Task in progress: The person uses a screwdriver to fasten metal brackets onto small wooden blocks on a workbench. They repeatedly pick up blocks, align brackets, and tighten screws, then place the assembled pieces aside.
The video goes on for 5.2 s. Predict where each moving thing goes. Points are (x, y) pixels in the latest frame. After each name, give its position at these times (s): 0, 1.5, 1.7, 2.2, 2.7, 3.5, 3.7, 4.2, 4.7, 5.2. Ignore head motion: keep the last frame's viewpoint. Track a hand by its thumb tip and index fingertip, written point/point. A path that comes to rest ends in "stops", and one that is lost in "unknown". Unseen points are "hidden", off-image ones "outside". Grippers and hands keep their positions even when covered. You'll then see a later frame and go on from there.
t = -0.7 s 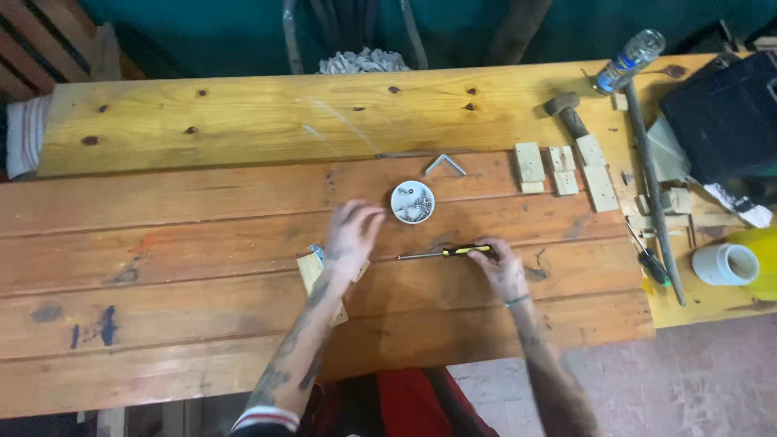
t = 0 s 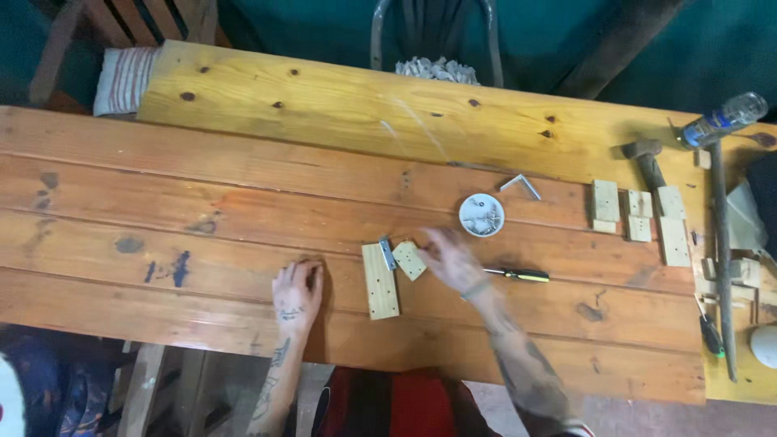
metal angle bracket: (387, 254) (520, 204) (535, 201) stops
long drilled wooden block: (380, 280) (380, 280) (380, 280) (380, 280) (369, 288) (410, 285) (536, 276) (575, 203) (575, 209) (582, 215)
short drilled wooden block: (409, 260) (409, 260) (409, 260) (409, 260) (381, 258) (411, 264) (539, 258) (577, 182) (581, 186) (585, 190)
left hand: (322, 270)/(320, 268) (323, 269)/(322, 266) (325, 270)/(324, 265) (326, 273)/(325, 268) (327, 283)/(328, 279) (333, 288)/(334, 284) (333, 280)/(332, 278) (333, 277)/(335, 274) (337, 275)/(336, 272) (384, 268)/(371, 241)
right hand: (424, 250)/(423, 236) (528, 213)/(524, 203) (470, 239)/(490, 205) (425, 257)/(434, 234) (363, 276)/(376, 267) (400, 290)/(411, 277) (515, 283)/(535, 271) (553, 194)/(575, 189) (555, 206)/(574, 207) (442, 312)/(446, 295)

